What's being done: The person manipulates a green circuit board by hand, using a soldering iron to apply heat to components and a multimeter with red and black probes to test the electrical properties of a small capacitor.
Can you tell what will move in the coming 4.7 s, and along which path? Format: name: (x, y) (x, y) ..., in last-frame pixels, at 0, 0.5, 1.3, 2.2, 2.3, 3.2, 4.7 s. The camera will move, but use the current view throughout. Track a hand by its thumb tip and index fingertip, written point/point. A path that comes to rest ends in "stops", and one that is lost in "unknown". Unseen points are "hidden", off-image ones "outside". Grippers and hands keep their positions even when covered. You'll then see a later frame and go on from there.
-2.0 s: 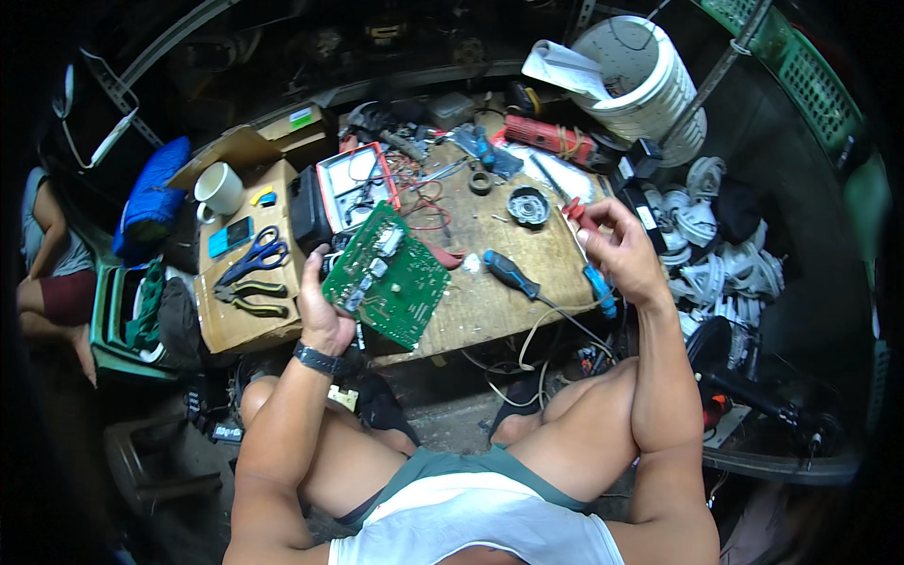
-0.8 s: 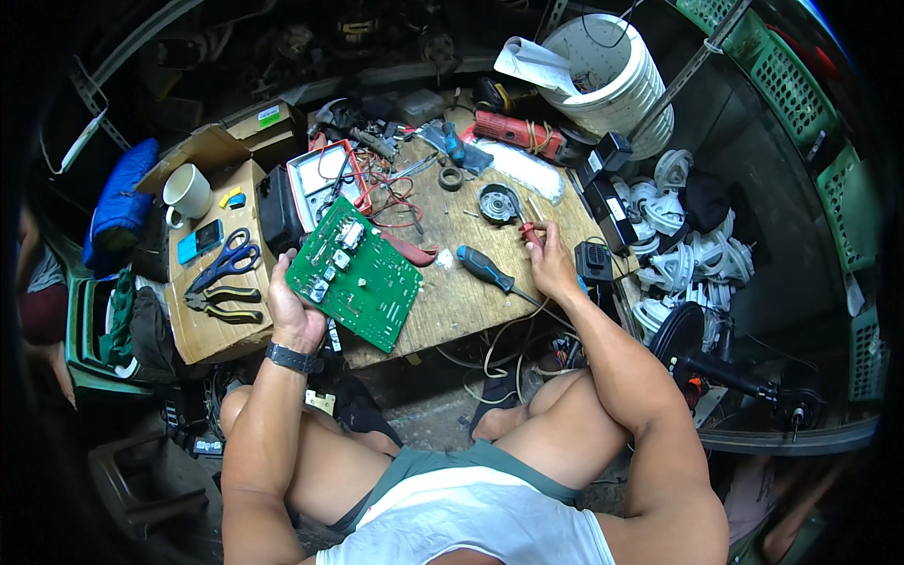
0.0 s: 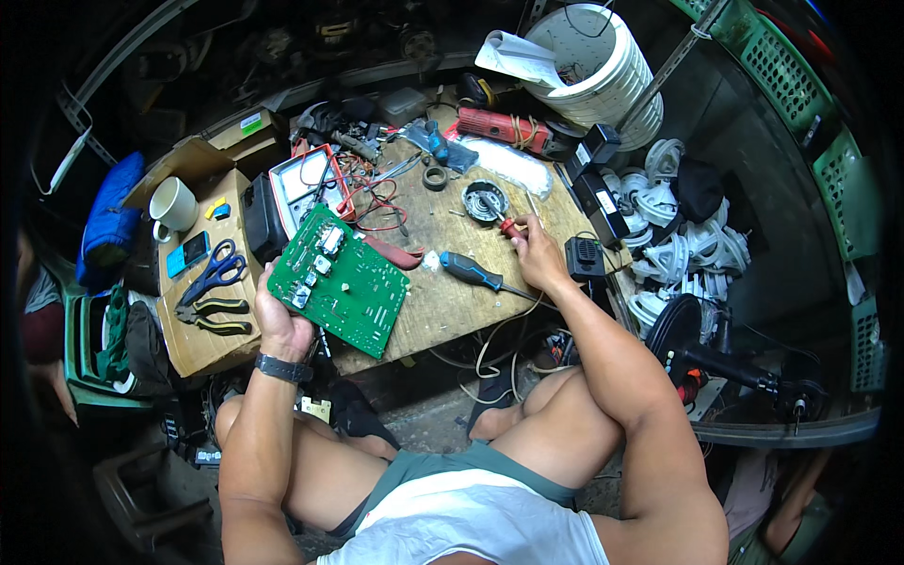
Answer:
green circuit board: (339, 280) (338, 281) (340, 278) (341, 279) (341, 279) (339, 277) (379, 272)
red-handled soldering iron: (508, 227) (507, 226) (485, 186) (499, 187) (491, 192) (507, 218) (508, 222)
right hand: (518, 240)/(523, 224) (511, 239)/(519, 221) (491, 203)/(493, 192) (499, 204)/(503, 197) (495, 207)/(498, 201) (505, 236)/(517, 227) (389, 326)/(416, 232)

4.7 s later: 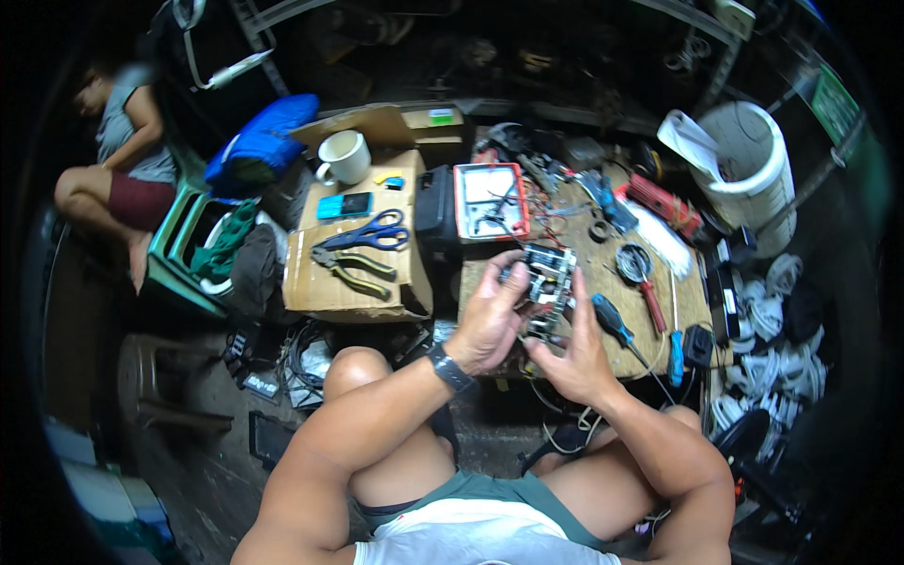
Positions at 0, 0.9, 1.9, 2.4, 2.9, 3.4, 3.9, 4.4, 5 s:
green circuit board: (548, 294) (450, 256) (359, 256) stops
black cylindrical capacitor: hidden (311, 277) (305, 337) (322, 317) (515, 302) (538, 309) (533, 324) (522, 317) (477, 286)
left hand: (520, 267)/(526, 257) (302, 240)/(314, 222) (291, 338)/(292, 323) (305, 326)/(308, 296) (504, 309)/(503, 284) (538, 329)/(538, 297) (531, 325)/(535, 302) (519, 317)/(524, 299) (485, 285)/(486, 285)
right hand: (532, 344)/(582, 272) (521, 223)/(499, 216) (384, 260)/(400, 230) (427, 281)/(430, 252) (526, 323)/(536, 294) (552, 319)/(548, 307) (550, 319)/(549, 311) (536, 325)/(540, 310) (534, 403)/(533, 385)

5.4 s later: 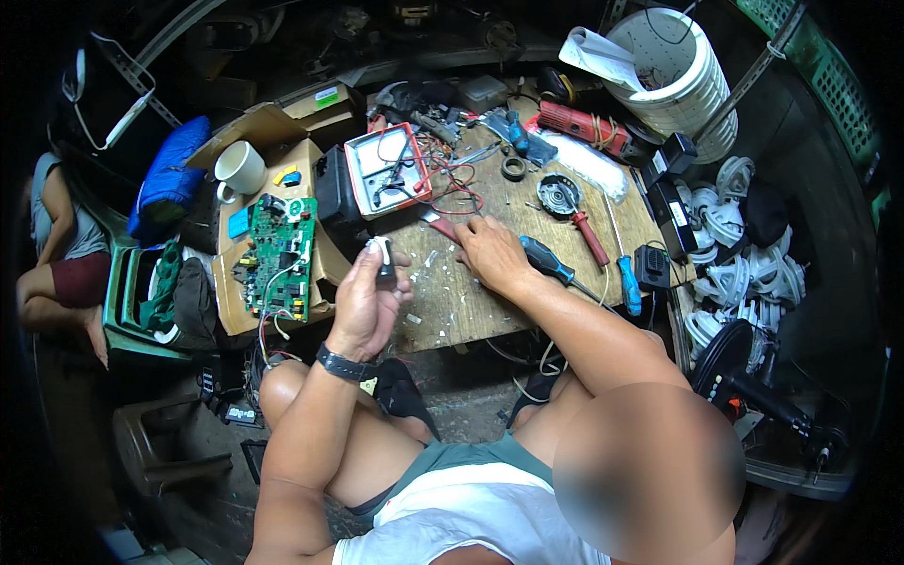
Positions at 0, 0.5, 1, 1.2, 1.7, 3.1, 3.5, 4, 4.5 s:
black cylindrical capacitor: (383, 263) (368, 263) (388, 268) (396, 282) (395, 275) (399, 281) (403, 288) (404, 293) (407, 302)
red utility knife: (449, 230) (457, 227) (452, 237) (447, 241) (441, 278) (455, 282) (435, 310) (433, 313) (442, 295)
left hand: (374, 248)/(393, 246) (357, 257)/(375, 250) (378, 261)/(397, 249) (386, 257)/(402, 247) (387, 245)/(392, 249) (384, 263)/(408, 254) (380, 259)/(412, 274) (381, 262)/(414, 276) (383, 267)/(418, 277)
right hand: (466, 244)/(466, 235) (465, 232)/(459, 238) (474, 263)/(449, 226) (468, 262)/(451, 245) (460, 297)/(450, 287) (459, 302)/(457, 273) (440, 326)/(454, 309) (431, 327)/(452, 313) (439, 309)/(460, 297)

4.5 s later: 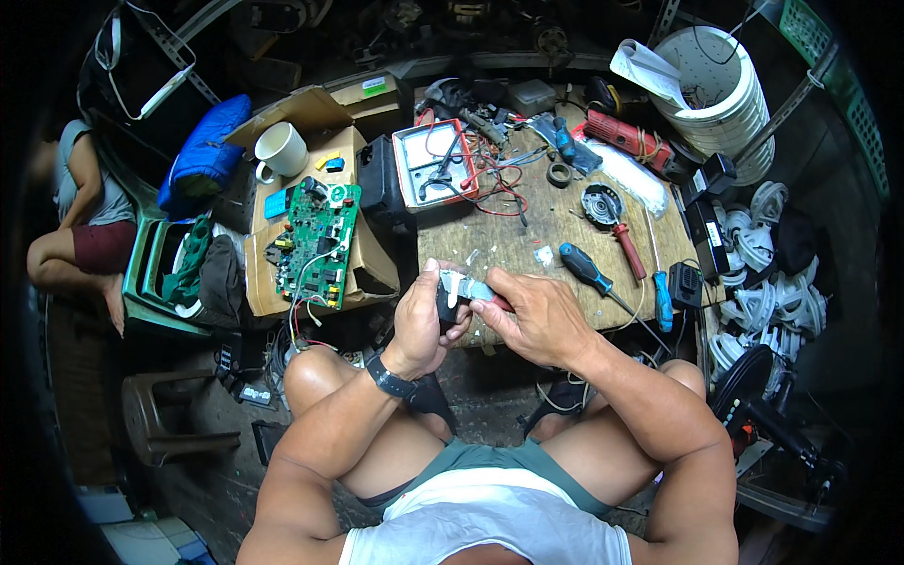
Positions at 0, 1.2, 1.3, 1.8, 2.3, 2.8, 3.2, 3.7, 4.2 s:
red utility knife: (486, 294) (473, 315) (475, 312) (475, 306) (475, 316) (479, 305) (469, 312) (473, 307) (474, 297)
left hand: (427, 261)/(461, 274) (414, 272)/(446, 287) (415, 273)/(447, 288) (419, 269)/(452, 289) (423, 272)/(453, 293) (422, 275)/(453, 292) (413, 282)/(444, 293) (421, 286)/(439, 281) (448, 301)/(435, 277)
right hand: (481, 307)/(503, 297) (469, 329)/(490, 320) (470, 326)/(491, 318) (468, 323)/(483, 318) (470, 331)/(486, 319) (471, 318)/(491, 308) (461, 323)/(478, 317) (465, 321)/(467, 286) (465, 318)/(462, 271)

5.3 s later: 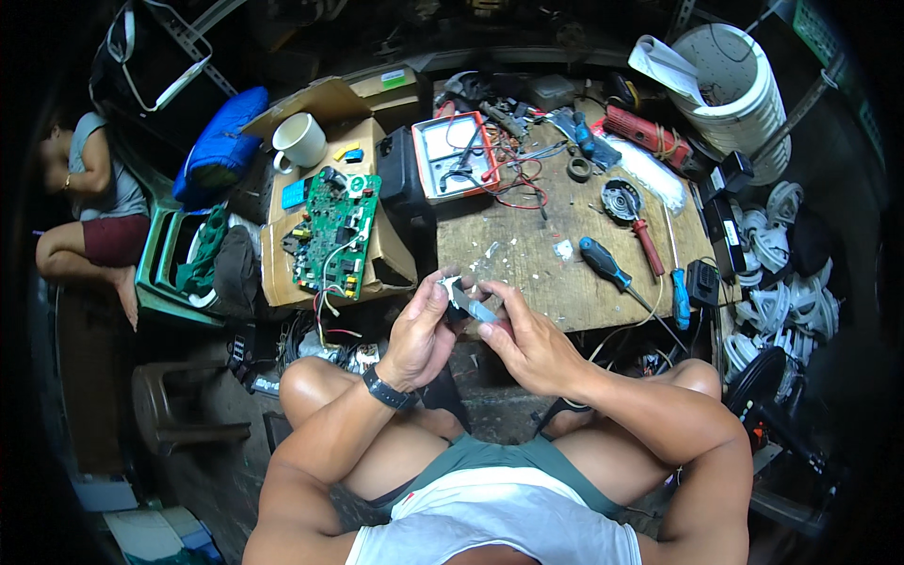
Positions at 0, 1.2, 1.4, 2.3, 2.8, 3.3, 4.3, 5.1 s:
red utility knife: (483, 314) (485, 307) (480, 306) (468, 305) (463, 306) (462, 306) (465, 306) (470, 307)
left hand: (437, 285)/(458, 269) (424, 300)/(454, 267) (423, 300)/(450, 266) (435, 297)/(449, 268) (436, 297)/(444, 272) (432, 294)/(445, 273) (429, 292)/(451, 276) (438, 301)/(444, 269)
right hand: (486, 331)/(488, 285) (486, 325)/(482, 273) (481, 326)/(476, 272) (470, 321)/(458, 271) (465, 324)/(453, 275) (465, 323)/(453, 273) (468, 324)/(455, 272) (472, 324)/(462, 269)

